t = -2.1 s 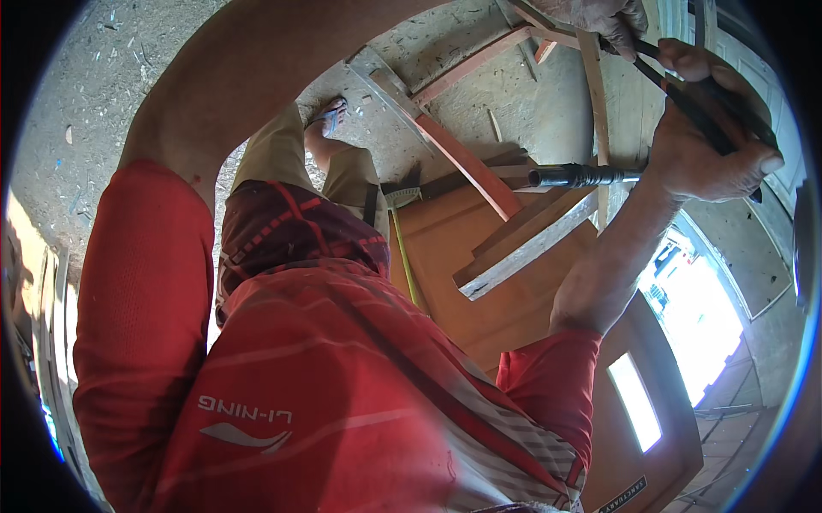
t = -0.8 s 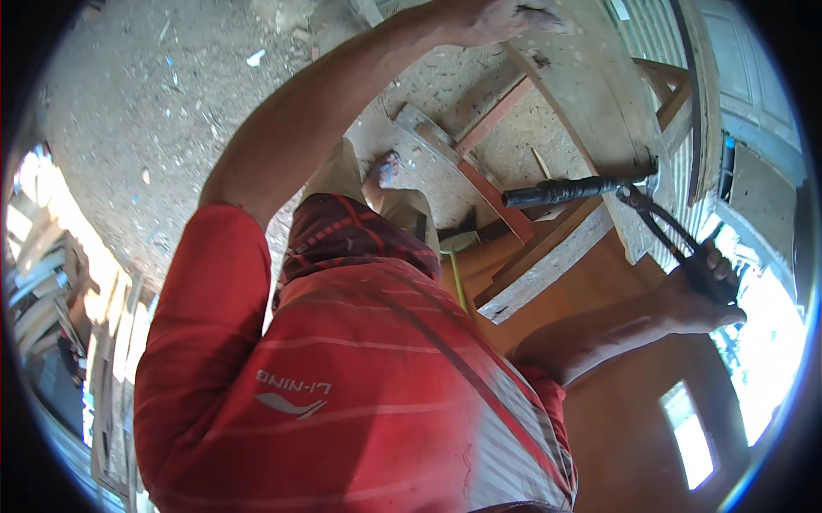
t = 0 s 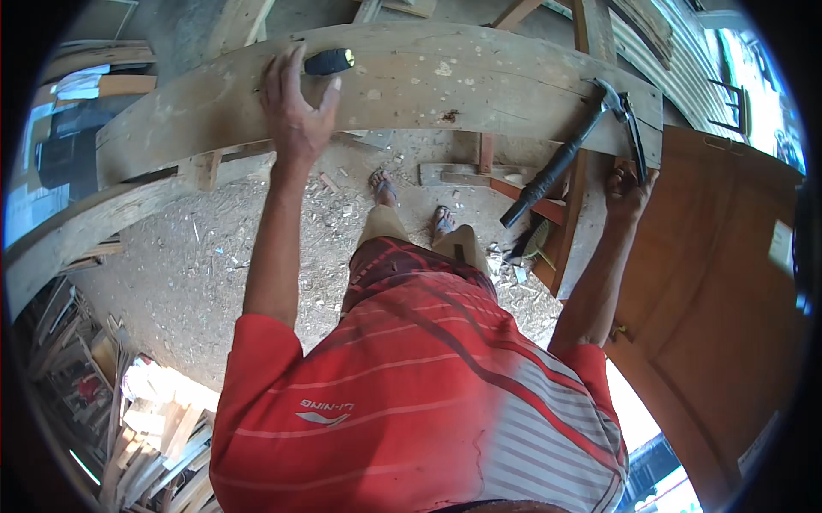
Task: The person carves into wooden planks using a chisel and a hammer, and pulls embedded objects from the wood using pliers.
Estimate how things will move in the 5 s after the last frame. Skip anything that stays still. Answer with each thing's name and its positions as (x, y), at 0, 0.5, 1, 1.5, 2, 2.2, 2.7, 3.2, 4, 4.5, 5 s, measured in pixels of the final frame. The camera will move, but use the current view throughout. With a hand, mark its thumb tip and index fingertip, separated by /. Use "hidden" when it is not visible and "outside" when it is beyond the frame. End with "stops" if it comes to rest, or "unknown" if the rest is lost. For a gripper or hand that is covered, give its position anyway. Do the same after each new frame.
long black pincer pliers: (635, 136) (644, 154) (644, 154) (644, 154) (644, 154) (644, 154) (643, 144) (627, 185) (596, 215) stops
claw hammer with black handle: (565, 151) (571, 160) (555, 172) (547, 204) (569, 206) (609, 180) (637, 163) (620, 219) (587, 237) stops
chisel with black and yellow handle: (324, 63) (342, 61) (331, 64) (331, 74) (337, 156) (320, 161) (309, 108) (323, 83) outside outside (324, 118)
wide paint-spotted wooden plank: (392, 74) (392, 74) (392, 74) (392, 74) (392, 74) (392, 74) (408, 67) (413, 55) outside outside (414, 63)
left hand: (334, 78)/(306, 46) (361, 80)/(337, 45) (352, 71)/(327, 46) (347, 82)/(326, 59) (355, 165)/(347, 134) (341, 161)/(334, 138) (340, 120)/(370, 79) (329, 108)/(370, 62) outside outside (342, 122)/(349, 100)
right hand: (663, 177)/(638, 162) (575, 141)/(566, 151) (536, 161)/(532, 169) (523, 210)/(526, 203) (552, 198)/(552, 198) (596, 176)/(596, 179) (628, 155)/(639, 157) (604, 198)/(603, 202) (581, 225)/(575, 220) (585, 229)/(582, 221) (588, 224)/(588, 219)

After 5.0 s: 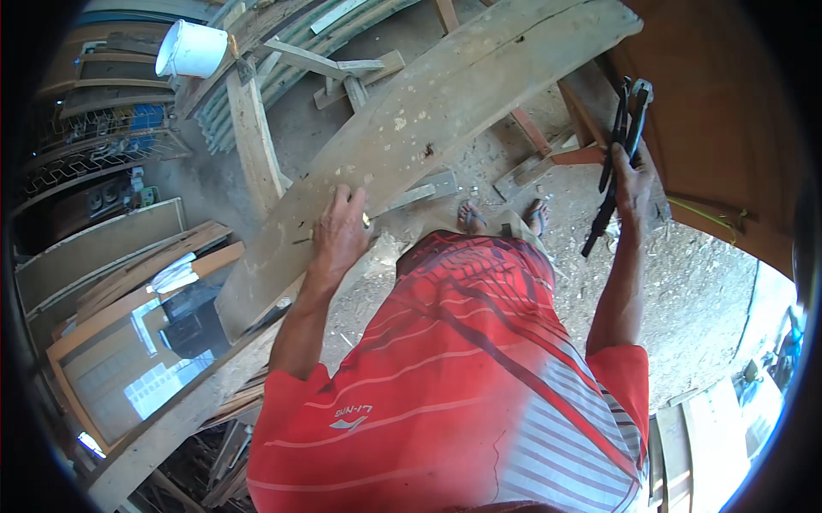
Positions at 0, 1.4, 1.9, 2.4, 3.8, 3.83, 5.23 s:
long black pincer pliers: (618, 128) (532, 52) stops
claw hammer with black handle: (623, 160) (596, 204) (604, 238) (598, 250) (543, 231) (526, 230) (616, 214)
chisel with black and yellow handle: (356, 224) (536, 192) (520, 182) (515, 167) (524, 138) (525, 139) (543, 184)
wide paint-spotted wooden plank: (392, 135) (372, 163) stops
left hand: (371, 218)/(362, 203) (537, 200)/(530, 176) (527, 194)/(518, 163) (524, 171)/(505, 152) (531, 142)/(510, 130) (530, 143)/(510, 130) (546, 192)/(537, 164)
right hand: (616, 143)/(616, 137) (590, 188)/(585, 193) (602, 223)/(601, 229) (593, 236)/(594, 239) (548, 230)/(552, 238) (535, 232)/(542, 239) (612, 199)/(607, 215)

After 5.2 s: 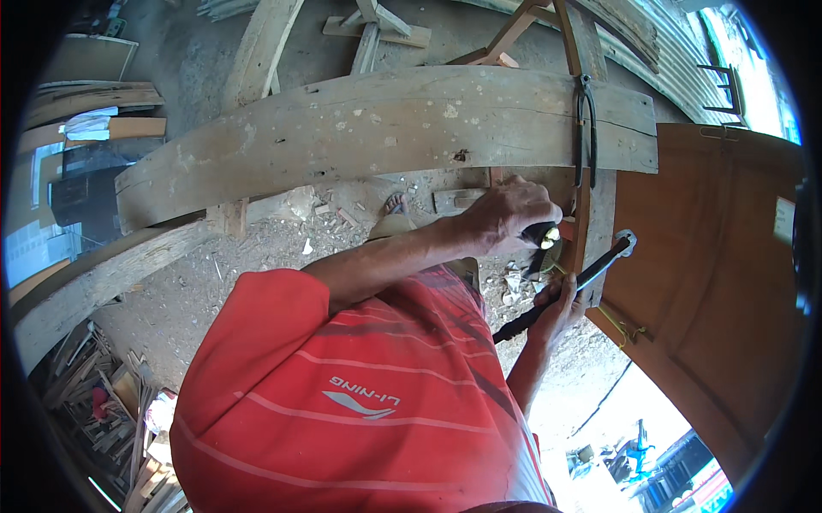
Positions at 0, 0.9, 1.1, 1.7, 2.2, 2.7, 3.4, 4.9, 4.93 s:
claw hammer with black handle: (572, 285) (558, 301) (547, 303) (534, 265) (577, 253) (595, 241) (530, 226) (582, 267) (580, 269)
chisel with black and yellow handle: (541, 235) (482, 112) (481, 113) (495, 126) (498, 137) (502, 139) (502, 151) (509, 144) (511, 143)
left hand: (535, 240)/(551, 218) (496, 131)/(488, 109) (497, 137)/(492, 112) (492, 156)/(499, 125) (491, 160)/(510, 130) (492, 163)/(510, 138) (492, 174)/(512, 150) (495, 163)/(515, 137) (497, 163)/(517, 137)
right hand: (575, 273)/(563, 282) (555, 293)/(550, 288) (542, 294)/(542, 288) (521, 265)/(523, 259) (561, 254)/(562, 243) (568, 237)/(569, 230) (521, 231)/(526, 238) (571, 254)/(558, 267) (569, 257)/(556, 269)

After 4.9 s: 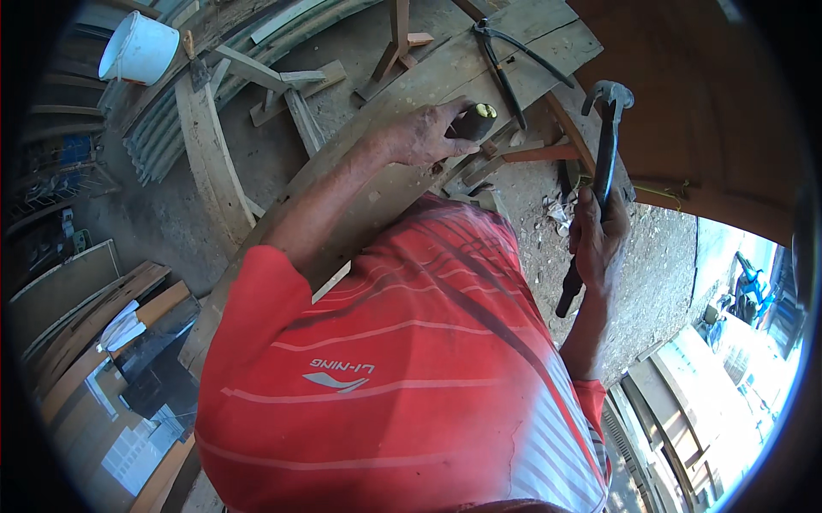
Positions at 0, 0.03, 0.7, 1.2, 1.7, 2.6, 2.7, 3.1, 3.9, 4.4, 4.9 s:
long black pincer pliers: (514, 64) (514, 64) (520, 68) (537, 72) (594, 123) (594, 141) stops
claw hammer with black handle: (600, 190) (599, 192) (577, 250) (582, 276) (583, 277) (564, 252) (562, 246) (610, 233) (523, 213) (695, 267) (595, 229)
chisel with black and yellow handle: (471, 123) (472, 121) (500, 66) (505, 82) (587, 146) (460, 105) (456, 106) (464, 129) (473, 140) (458, 113) (443, 115)
left hand: (472, 148)/(472, 112) (474, 147)/(473, 111) (482, 74)/(498, 46) (489, 79)/(516, 69) (571, 152)/(583, 134) (482, 122)/(472, 118) (477, 124)/(466, 119) (481, 149)/(471, 137) (492, 156)/(485, 138) (477, 140)/(466, 131) (465, 129)/(460, 125)
right hand: (584, 187)/(581, 201) (584, 190)/(580, 203) (570, 243)/(563, 252) (574, 272)/(570, 283) (577, 275)/(571, 283) (558, 251)/(551, 261) (554, 246)/(548, 255) (603, 237)/(589, 234) (535, 212)/(539, 221) (684, 258)/(659, 251) (588, 220)/(579, 228)

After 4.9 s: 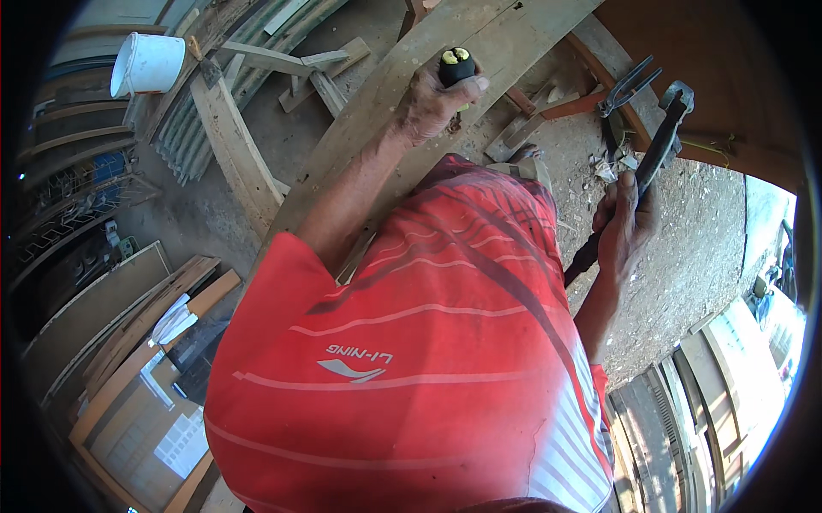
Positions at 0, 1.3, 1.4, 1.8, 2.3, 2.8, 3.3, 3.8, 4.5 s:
claw hammer with black handle: (638, 182) (645, 112) (648, 112) (559, 162) (570, 159) (573, 158) (559, 167) (682, 184) (598, 147)
chisel with black and yellow handle: (456, 69) (450, 80) (452, 80) (472, 95) (485, 91) (489, 86) (485, 85) (416, 78) (413, 99)
left hand: (482, 81)/(477, 78) (483, 91)/(473, 87) (484, 91)/(473, 87) (505, 108)/(492, 103) (513, 113)/(499, 109) (520, 108)/(505, 100) (514, 107)/(496, 101) (449, 81)/(443, 83) (407, 72)/(416, 82)
right hand: (630, 173)/(621, 183) (606, 131)/(613, 126) (612, 127)/(618, 128) (551, 174)/(565, 177) (567, 175)/(579, 172) (568, 173)/(578, 173) (556, 180)/(566, 180) (676, 154)/(665, 163) (578, 140)/(585, 158)

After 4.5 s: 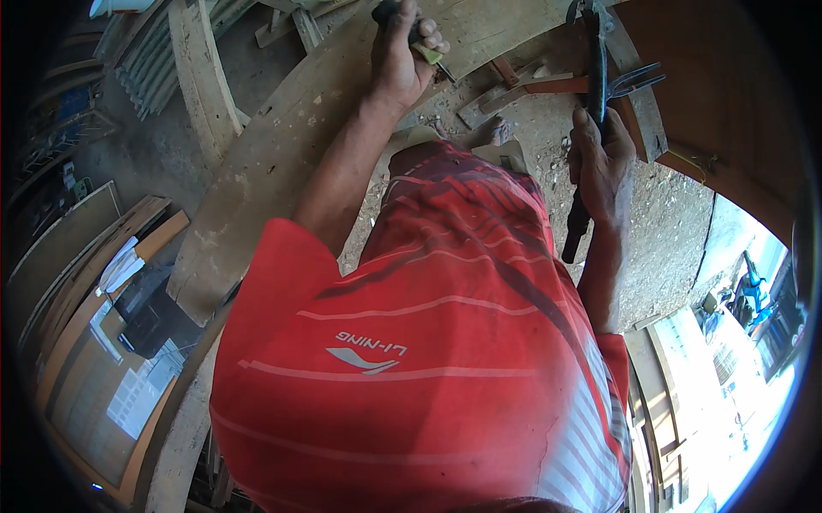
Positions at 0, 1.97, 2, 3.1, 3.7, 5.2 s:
claw hammer with black handle: (596, 122) (573, 24) (581, 21) (495, 94) (500, 73) (551, 100)
chisel with black and yellow handle: (408, 35) (386, 73) (383, 73) (407, 103) (402, 95) (435, 115)
left hand: (409, 6)/(416, 19) (424, 74)/(393, 71) (422, 74)/(393, 71) (437, 84)/(401, 91) (433, 85)/(402, 85) (442, 91)/(438, 101)
right hand: (578, 110)/(579, 130) (513, 47)/(540, 31) (514, 42)/(544, 26) (513, 111)/(520, 79) (498, 130)/(514, 86) (552, 123)/(568, 121)

